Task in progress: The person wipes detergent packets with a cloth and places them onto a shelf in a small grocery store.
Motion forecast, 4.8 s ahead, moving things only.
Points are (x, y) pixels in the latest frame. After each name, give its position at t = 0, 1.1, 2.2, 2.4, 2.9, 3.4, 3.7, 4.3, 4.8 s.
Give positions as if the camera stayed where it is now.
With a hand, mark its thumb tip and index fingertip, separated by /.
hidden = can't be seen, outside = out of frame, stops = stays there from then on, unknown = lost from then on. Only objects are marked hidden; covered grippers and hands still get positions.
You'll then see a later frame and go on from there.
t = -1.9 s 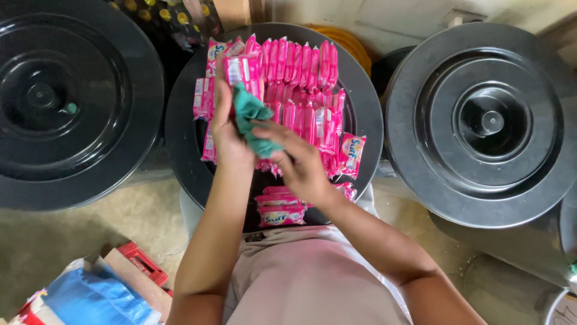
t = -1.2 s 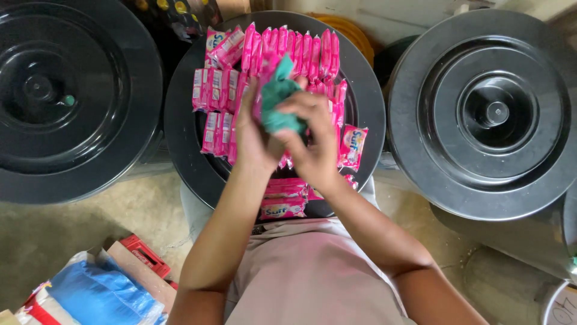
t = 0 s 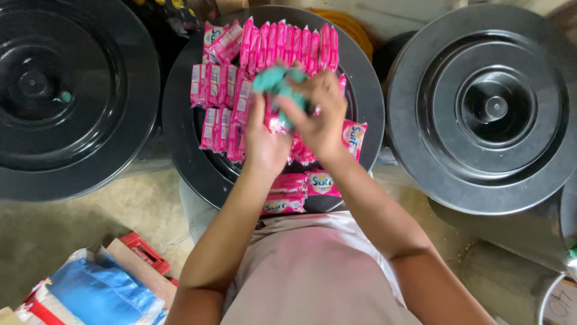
teal cloth: (283, 88) (283, 79) (283, 79) (283, 79) (283, 79) (283, 79) (283, 79) (268, 68) (330, 65)
pink Surf detergent packet: (275, 116) (249, 90) hidden hidden hidden hidden hidden hidden hidden
left hand: (254, 94)/(279, 77) (237, 89)/(246, 79) unknown

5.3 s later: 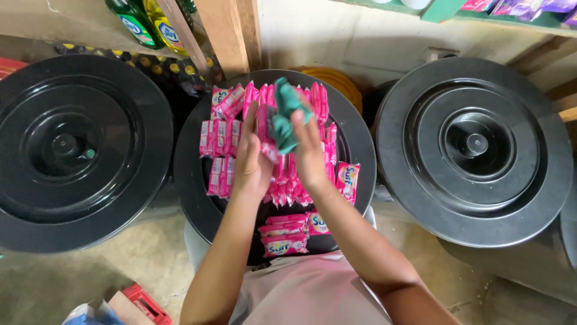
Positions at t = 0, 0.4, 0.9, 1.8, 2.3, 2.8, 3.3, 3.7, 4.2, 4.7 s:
teal cloth: (288, 115) (278, 110) (274, 116) (312, 121) (257, 147) (248, 139) (284, 100) (267, 128) (277, 163) (277, 163)
pink Surf detergent packet: (266, 131) (277, 142) (272, 145) (270, 138) (273, 142) (276, 146) (279, 150) (251, 140) (248, 146) outside
left hand: (251, 138)/(256, 102) (258, 134)/(270, 110) (244, 135)/(266, 111) (256, 137)/(254, 107) (246, 138)/(264, 123) (234, 139)/(260, 118) (257, 142)/(276, 132) (240, 141)/(245, 126) (247, 153)/(233, 129) (257, 22)/outside
right hand: (304, 112)/(294, 93) (278, 116)/(275, 91) (271, 118)/(280, 85) (330, 105)/(314, 98) (262, 154)/(258, 125) (256, 147)/(257, 114) (294, 89)/(290, 73) (286, 140)/(295, 115) (258, 177)/(255, 149) (295, 47)/outside

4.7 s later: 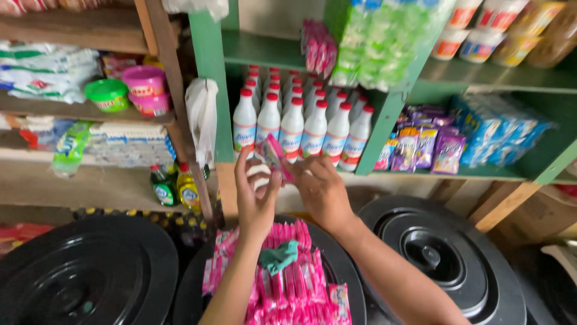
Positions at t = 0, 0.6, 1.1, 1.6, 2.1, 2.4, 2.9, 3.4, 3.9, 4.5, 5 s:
teal cloth: (279, 257) (279, 257) (279, 257) (279, 257) (279, 257) (279, 242) (300, 226) (291, 213) (274, 235) (274, 231) (298, 218)
pink Surf detergent packet: (274, 159) (307, 38) (303, 38) (305, 53) (306, 69) stops
pink Surf detergent packet: hidden hidden hidden hidden hidden hidden (253, 258) (252, 260) hidden hidden (293, 261)
left hand: (279, 175)/(253, 150) (299, 79)/(290, 48) (299, 87)/(295, 47) (301, 110)/(287, 62) (272, 242)/(252, 213) (276, 279)/(257, 253) (258, 266)/(250, 248) (249, 251)/(241, 237) (256, 255)/(262, 240) (243, 251)/(258, 239) (273, 250)/(283, 236)
right hand: (297, 182)/(285, 162) (310, 58)/(304, 35) (308, 58)/(305, 37) (309, 72)/(309, 33) (283, 239)/(277, 223) (274, 254)/(277, 246) (322, 227)/(308, 224) (313, 222)/(294, 216) (272, 257)/(264, 239) (266, 257)/(263, 236) (295, 236)/(292, 223)

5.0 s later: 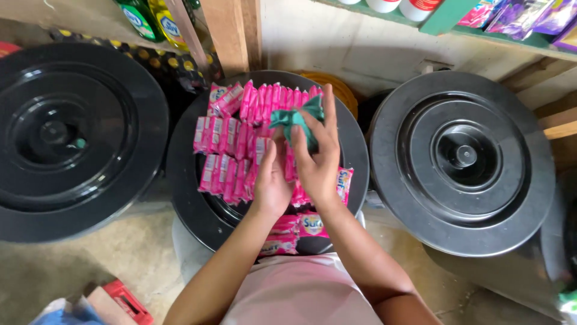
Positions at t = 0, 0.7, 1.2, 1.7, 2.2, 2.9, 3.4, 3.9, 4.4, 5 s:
teal cloth: (298, 122) (235, 152) (273, 137) (260, 124) (242, 169) (263, 187) stops
pink Surf detergent packet: (288, 158) (262, 152) (245, 148) (271, 165) (216, 154) (260, 151) (260, 140) outside outside outside
left hand: (262, 143)/(280, 123) (230, 145)/(236, 126) (224, 135)/(240, 115) (252, 148)/(273, 131) (192, 141)/(209, 113) (244, 145)/(253, 126) (254, 146)/(240, 113) outside outside outside
right hand: (294, 131)/(293, 112) (259, 171)/(256, 139) (273, 151)/(270, 131) (273, 140)/(271, 116) (266, 191)/(257, 152) (270, 177)/(268, 156) (270, 174)/(276, 139) (342, 41)/outside outside outside

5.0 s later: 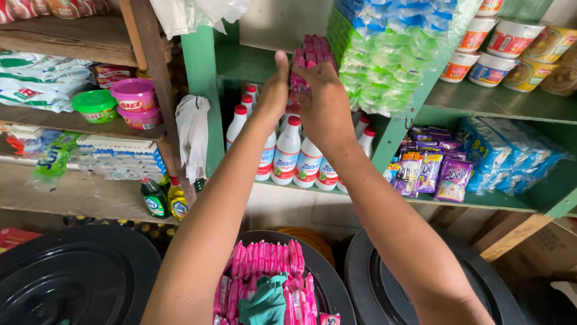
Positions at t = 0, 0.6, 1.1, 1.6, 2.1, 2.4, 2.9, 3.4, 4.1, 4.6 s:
teal cloth: (264, 302) (264, 302) (264, 302) (263, 321) (281, 277) (319, 269) (303, 271) (278, 266) (267, 284) (271, 282)
pink Surf detergent packet: (298, 70) (293, 68) (299, 54) hidden hidden hidden hidden hidden hidden hidden
pink Surf detergent packet: hidden hidden hidden hidden (241, 291) (241, 291) (239, 286) (261, 286) (258, 267) (265, 265)
left hand: (279, 54)/(307, 76) (282, 52)/(298, 78) (283, 62)/(276, 43) (246, 256)/(238, 234) (253, 319)/(240, 294) (253, 313)/(241, 291) (243, 295)/(234, 277) (248, 277)/(262, 265) (243, 277)/(254, 254) (247, 290)/(262, 255)
right hand: (304, 97)/(296, 67) (300, 90)/(296, 63) (304, 104)/(306, 67) (255, 307)/(259, 283) (297, 264)/(288, 265) (341, 259)/(316, 255) (332, 259)/(299, 258) (284, 266)/(282, 250) (261, 289)/(262, 279) (265, 277)/(259, 284)

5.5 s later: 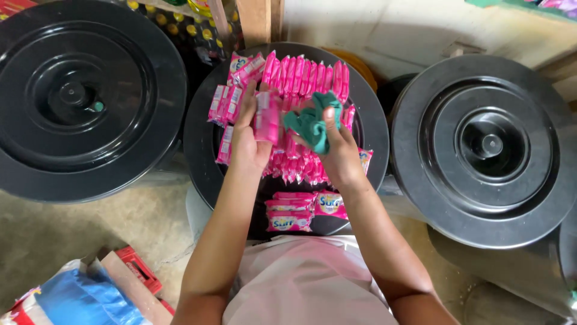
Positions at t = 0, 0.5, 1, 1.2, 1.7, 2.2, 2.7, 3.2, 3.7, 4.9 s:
teal cloth: (313, 123) (337, 108) (282, 112) (299, 104) (298, 97) (293, 105) (304, 138) (301, 149) (297, 161) (297, 161)
pink Surf detergent packet: (267, 117) (282, 119) (274, 113) (270, 110) (294, 140) (289, 140) (250, 111) (306, 130) (292, 126) outside
left hand: (253, 98)/(256, 80) (273, 103)/(276, 90) (263, 100)/(283, 89) (249, 98)/(277, 89) (277, 110)/(291, 91) (262, 106)/(285, 91) (238, 96)/(254, 71) (291, 122)/(288, 98) (293, 130)/(288, 103) (336, 32)/outside
right hand: (331, 112)/(308, 103) (373, 100)/(337, 81) (297, 110)/(300, 85) (310, 105)/(315, 81) (290, 104)/(302, 69) (286, 109)/(296, 75) (293, 142)/(296, 116) (293, 153)/(315, 112) (300, 160)/(307, 127) (371, 76)/(382, 1)

